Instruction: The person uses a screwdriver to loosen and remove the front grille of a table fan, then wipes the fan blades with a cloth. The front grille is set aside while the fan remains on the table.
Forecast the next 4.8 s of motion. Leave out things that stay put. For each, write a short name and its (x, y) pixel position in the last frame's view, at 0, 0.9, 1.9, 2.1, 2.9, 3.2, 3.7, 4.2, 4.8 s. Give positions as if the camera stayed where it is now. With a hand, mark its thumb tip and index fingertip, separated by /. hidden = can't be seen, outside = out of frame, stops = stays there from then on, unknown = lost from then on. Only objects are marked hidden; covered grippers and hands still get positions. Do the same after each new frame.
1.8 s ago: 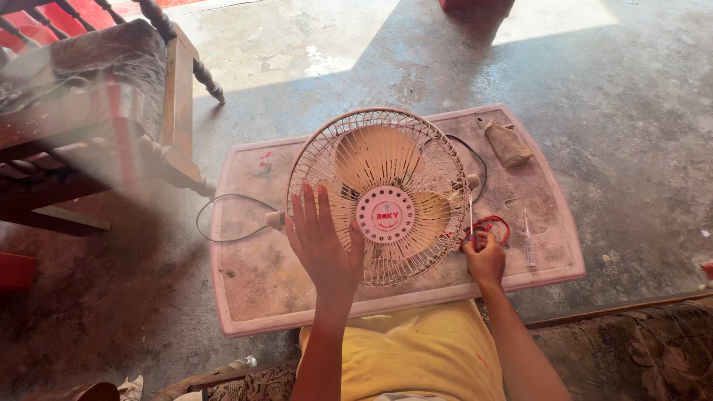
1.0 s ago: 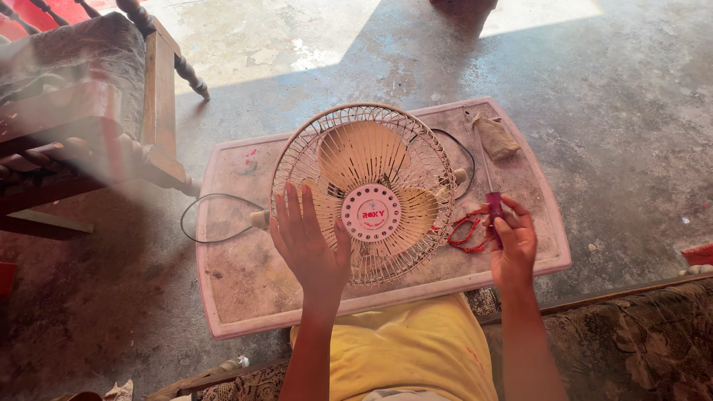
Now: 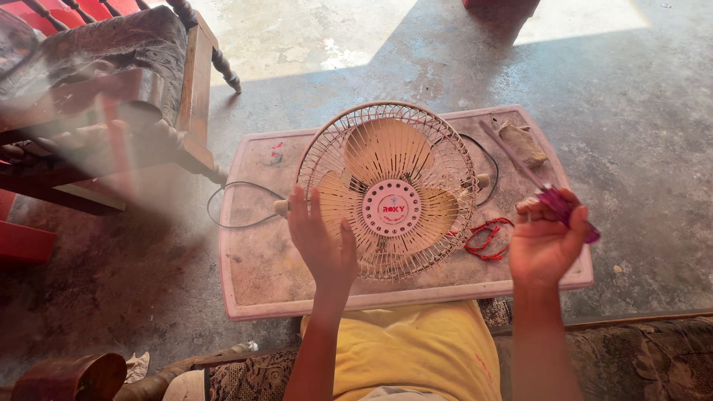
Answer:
table fan with wire grille: (387, 192) (376, 185) (368, 183) (369, 184) (367, 183) (370, 180) (371, 172) stops
purple-handled screwdriver: (545, 193) (477, 156) (530, 174) (494, 183) (508, 194) (502, 202) (547, 209) (541, 204) (534, 209)
left hand: (346, 220)/(313, 192) (328, 216)/(283, 197) (318, 215)/(269, 198) (323, 215)/(271, 195) (359, 191)/(332, 158) (355, 196)/(334, 162) (356, 192)/(333, 158) (356, 184)/(331, 150) (355, 183)/(329, 148)
right hand: (588, 211)/(564, 202) (502, 167)/(488, 157) (581, 184)/(544, 173) (552, 182)/(510, 171) (560, 202)/(542, 190) (548, 213)/(547, 202) (585, 226)/(588, 218) (563, 221)/(570, 211) (560, 221)/(552, 216)

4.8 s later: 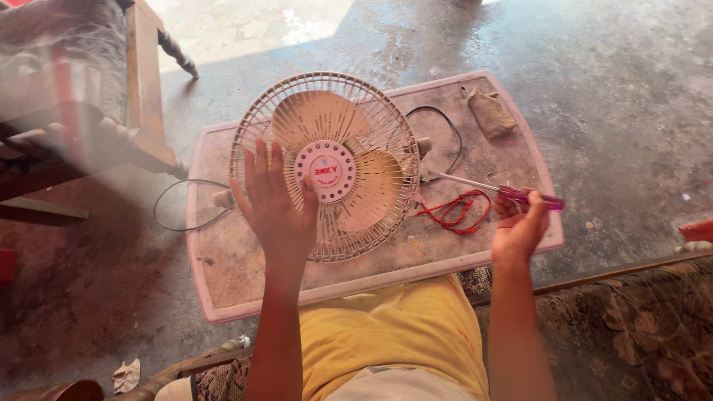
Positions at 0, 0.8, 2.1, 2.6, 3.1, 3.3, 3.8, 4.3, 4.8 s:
purple-handled screwdriver: (501, 190) (443, 194) stops
clear-handled tester screwdriver: (510, 218) (510, 218) (477, 170) (473, 180) (478, 197) (478, 203) (468, 240) (442, 247) (441, 238)
left hand: (308, 180)/(274, 144) (311, 177)/(278, 141) (308, 184)/(276, 150) (309, 190)/(275, 158) (307, 169)/(269, 133) (304, 152)/(269, 121) (300, 135)/(266, 119) (296, 121)/(268, 108) (296, 127)/(269, 115)
right hand: (535, 195)/(527, 191) (466, 219)/(479, 210) (511, 150)/(498, 164) (503, 165)/(488, 174) (502, 201)/(496, 196) (494, 216)/(490, 201) (472, 254)/(477, 238) (436, 259)/(445, 245) (443, 252)/(450, 241)

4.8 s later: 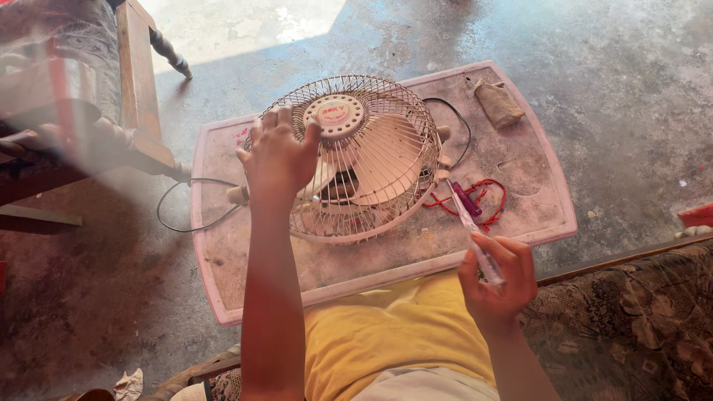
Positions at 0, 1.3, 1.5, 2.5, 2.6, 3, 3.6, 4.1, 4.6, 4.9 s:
table fan with wire grille: (343, 159) (347, 153) (347, 155) (348, 154) (348, 154) (345, 153) (345, 158) (348, 157) (350, 145) (355, 149)
clear-handled tester screwdriver: (472, 232) (452, 238) (449, 237) (446, 235) (445, 235) (438, 235) (443, 240) (442, 242) (434, 240) (452, 228)
left hand: (313, 122)/(283, 112) (317, 118)/(282, 104) (317, 116)/(281, 102) (318, 116)/(281, 102) (318, 117)/(281, 103) (318, 119)/(281, 106) (322, 125)/(280, 114) (286, 154)/(245, 159) (296, 150)/(248, 132) (310, 168)/(255, 154)
right hand: (472, 247)/(480, 235) (455, 248)/(463, 238) (453, 244)/(460, 235) (453, 242)/(454, 224) (452, 240)/(455, 224) (448, 232)/(428, 228) (457, 224)/(435, 234) (456, 227)/(436, 237) (446, 227)/(429, 238) (461, 211)/(444, 225)

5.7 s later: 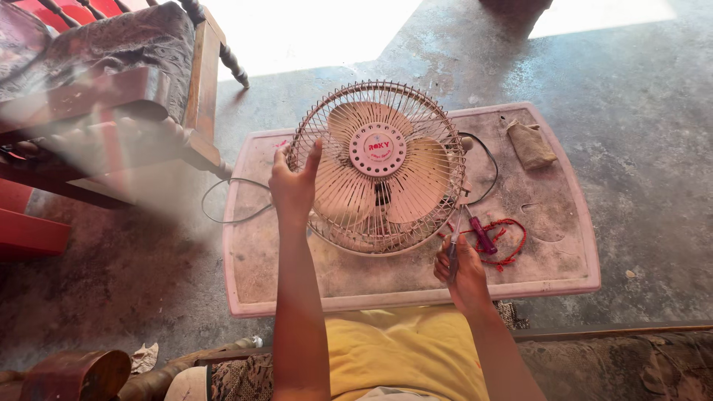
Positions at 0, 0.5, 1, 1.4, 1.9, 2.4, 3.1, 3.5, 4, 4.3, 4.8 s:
clear-handled tester screwdriver: (455, 250) (442, 255) (440, 257) (442, 260) (444, 261) (440, 259) (440, 255) (444, 257) (436, 252) (436, 254) (438, 240)
left hand: (321, 144)/(286, 146) (318, 138)/(286, 122) (373, 140)/(348, 103) (372, 141)/(346, 103) (370, 144)/(347, 106) (370, 146)/(347, 106) (370, 145)/(346, 105) (370, 148)/(347, 107) stops
right hand: (465, 237)/(447, 248) (455, 244)/(436, 253) (452, 245)/(435, 251) (453, 248)/(436, 257) (453, 249)/(437, 257) (450, 250)/(435, 253) (441, 245)/(437, 244) (452, 243)/(435, 248) (443, 242)/(431, 248) stops

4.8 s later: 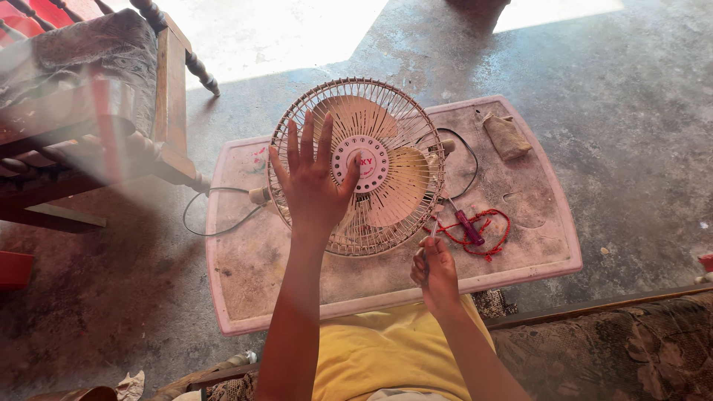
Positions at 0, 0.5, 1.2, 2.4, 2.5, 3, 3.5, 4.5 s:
clear-handled tester screwdriver: (429, 242) (419, 255) (417, 257) (425, 256) (426, 255) (423, 258) (426, 259) (423, 253)
left hand: (357, 159)/(330, 117) (359, 161)/(331, 119) (359, 161)/(331, 120) (312, 136)/(272, 141) (313, 135)/(267, 134) (329, 126)/(283, 102) (455, 134)/(409, 135) (426, 119)/(392, 72)

